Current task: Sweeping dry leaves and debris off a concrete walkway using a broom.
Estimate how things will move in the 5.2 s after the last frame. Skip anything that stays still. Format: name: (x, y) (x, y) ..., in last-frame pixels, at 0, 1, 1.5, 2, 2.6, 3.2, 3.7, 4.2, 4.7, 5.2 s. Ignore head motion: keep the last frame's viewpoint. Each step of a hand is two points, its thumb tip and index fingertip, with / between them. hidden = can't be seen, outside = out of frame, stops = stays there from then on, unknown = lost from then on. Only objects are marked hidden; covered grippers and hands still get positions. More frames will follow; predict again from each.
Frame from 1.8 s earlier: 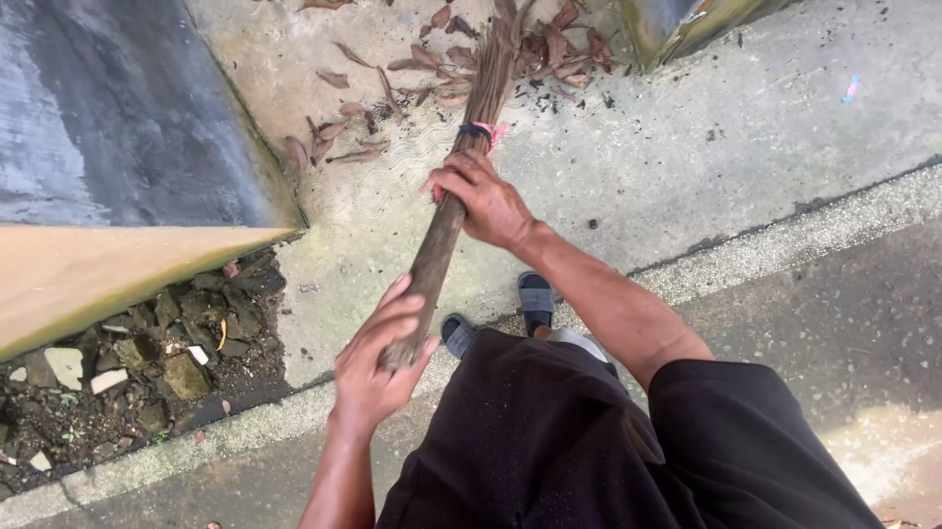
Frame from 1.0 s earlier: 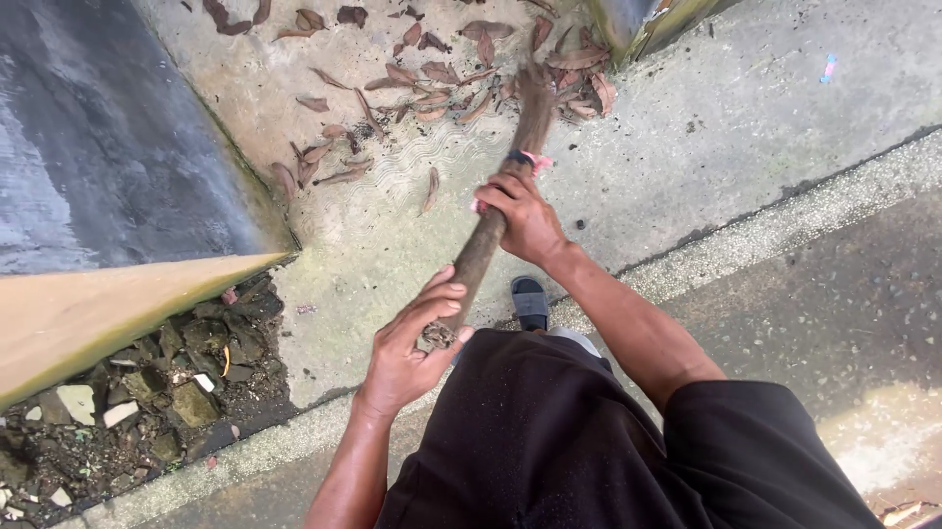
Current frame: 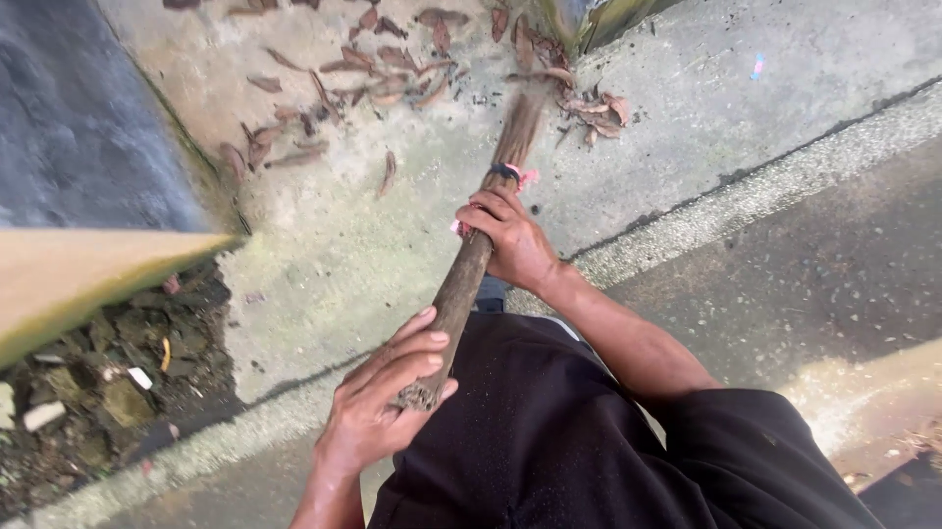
stick broom with pink and black ties: (493, 203) (610, 264) (735, 184) (819, 155) (681, 172) (610, 138) (629, 157) (684, 161) (676, 182) (711, 156)
left hand: (459, 388)/(447, 364) (618, 404)/(607, 378) (808, 379)/(800, 351) (861, 314)/(859, 277) (715, 317)/(710, 289) (636, 278)/(629, 249) (670, 341)/(662, 316) (697, 315)/(692, 282) (691, 326)/(685, 291) (734, 313)/(728, 280)
right hand: (467, 238)/(453, 218) (576, 277)/(567, 261) (667, 228)/(655, 209) (728, 207)/(730, 176) (620, 203)/(611, 192) (563, 168)/(555, 155) (570, 207)/(564, 181) (652, 192)/(619, 180) (631, 220)/(616, 203) (645, 200)/(635, 175)

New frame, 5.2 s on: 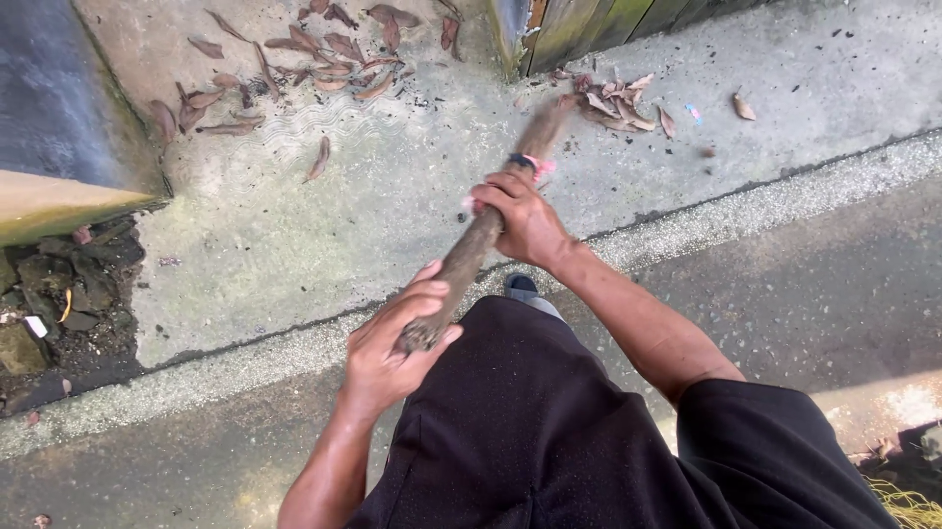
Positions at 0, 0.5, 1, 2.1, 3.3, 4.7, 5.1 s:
stick broom with pink and black ties: (506, 191) (432, 207) (238, 200) (140, 132) outside outside outside
left hand: (466, 333)/(444, 301) (392, 315)/(371, 289) (222, 366)/(187, 351) (85, 245)/(60, 229) outside outside outside
right hand: (485, 223)/(469, 198) (431, 234)/(409, 217) (275, 234)/(239, 229) (198, 175)/(164, 170) (54, 112)/outside outside outside

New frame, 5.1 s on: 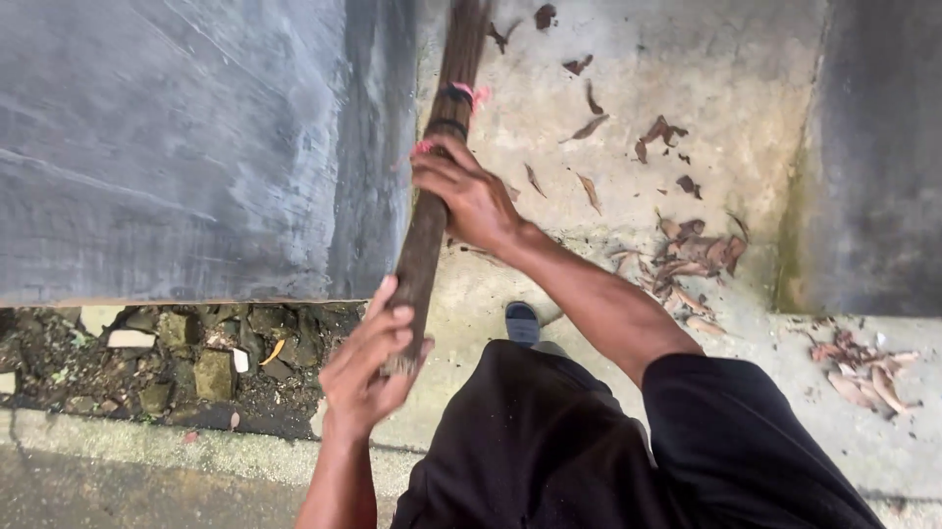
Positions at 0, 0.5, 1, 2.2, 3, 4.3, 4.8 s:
stick broom with pink and black ties: (443, 147) (471, 107) (400, 43) (487, 155) (384, 7) (559, 260) (539, 327)
left hand: (429, 351)/(409, 331) (445, 237)/(432, 213) (386, 185)/(367, 164) (455, 252)/(457, 227) (369, 146)/(369, 105) (489, 331)/(509, 323) (496, 460)/(516, 460)
right hand: (453, 185)/(411, 180) (457, 143)/(445, 134) (391, 84)/(379, 74) (482, 172)/(478, 167) (383, 50)/(375, 31) (548, 261)/(551, 257) (518, 331)/(522, 325)

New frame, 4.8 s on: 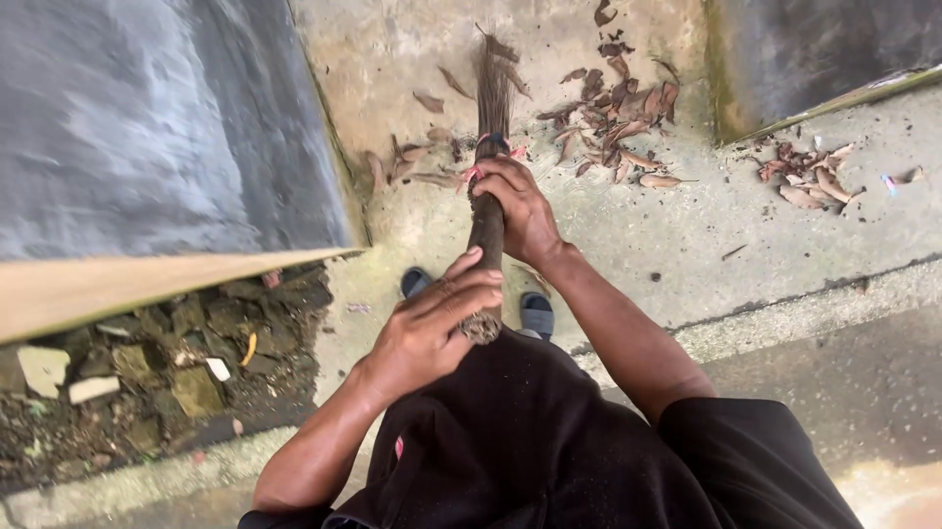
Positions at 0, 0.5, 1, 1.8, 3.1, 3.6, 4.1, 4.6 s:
stick broom with pink and black ties: (490, 173) (668, 249) (672, 299) (631, 451) (897, 315) outside (863, 296) (894, 322)
left hand: (483, 314)/(501, 299) (660, 411)/(677, 403) (674, 411)/(687, 396) outside (925, 424)/outside outside (869, 411)/(892, 393) (860, 443)/outside
right hand: (475, 202)/(476, 190) (604, 275)/(608, 255) (620, 293)/(621, 290) (588, 431)/(588, 427) (801, 308)/(813, 301) (881, 315)/(903, 313) (771, 293)/(781, 290) (791, 312)/(809, 307)

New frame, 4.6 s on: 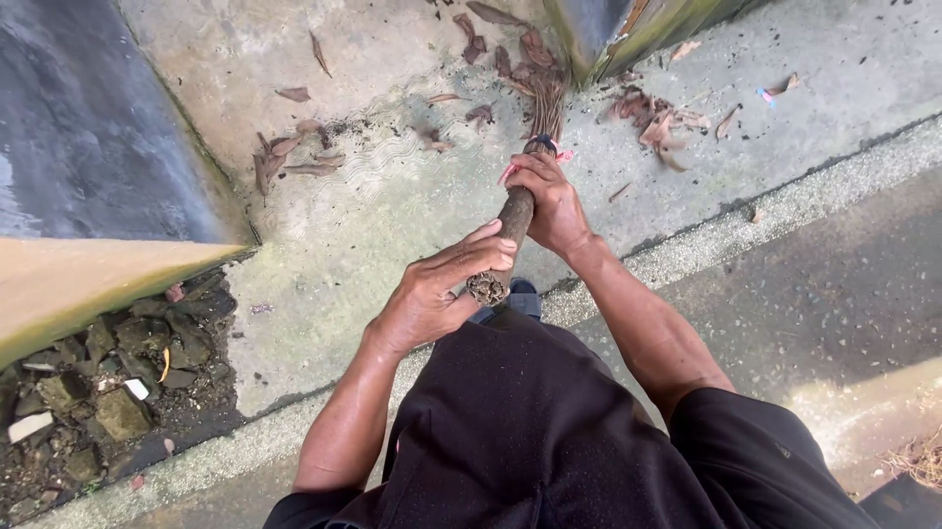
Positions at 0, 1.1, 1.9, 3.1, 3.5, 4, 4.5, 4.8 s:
stick broom with pink and black ties: (533, 173) (517, 169) (542, 169) (629, 195) (568, 159) (561, 163) (510, 143) (593, 182)
left hand: (478, 287)/(512, 261) (503, 288)/(521, 263) (548, 284)/(553, 251) (566, 344)/(612, 326) (575, 271)/(580, 235) (542, 308)/(560, 287) (509, 323)/(505, 297) (543, 303)/(541, 268)
right hand: (508, 200)/(507, 188) (503, 208)/(498, 195) (520, 209)/(513, 195) (588, 241)/(585, 217) (532, 192)/(530, 185) (532, 200)/(528, 194) (484, 191)/(471, 186) (562, 214)/(553, 205)

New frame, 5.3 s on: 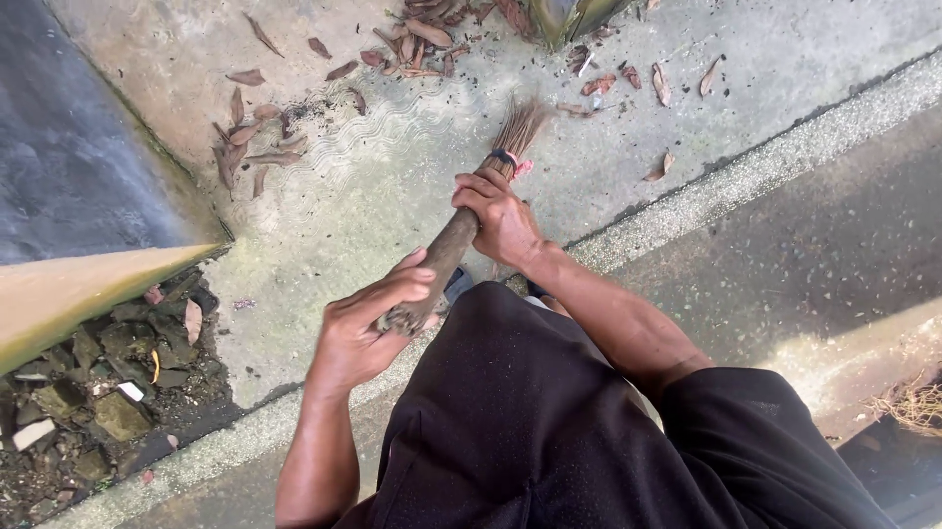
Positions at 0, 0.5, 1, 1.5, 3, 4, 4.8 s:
stick broom with pink and black ties: (486, 188) (468, 243) (414, 221) (521, 211) (423, 381) (429, 472) (289, 395)
left hand: (437, 326)/(430, 294) (414, 353)/(412, 325) (355, 406)/(339, 393) (506, 321)/(503, 296) outside outside outside
right hand: (468, 216)/(451, 205) (460, 265)/(446, 253) (420, 252)/(393, 246) (504, 223)/(507, 222) (414, 379)/(400, 382) (424, 450)/(408, 446) (316, 383)/(288, 383)

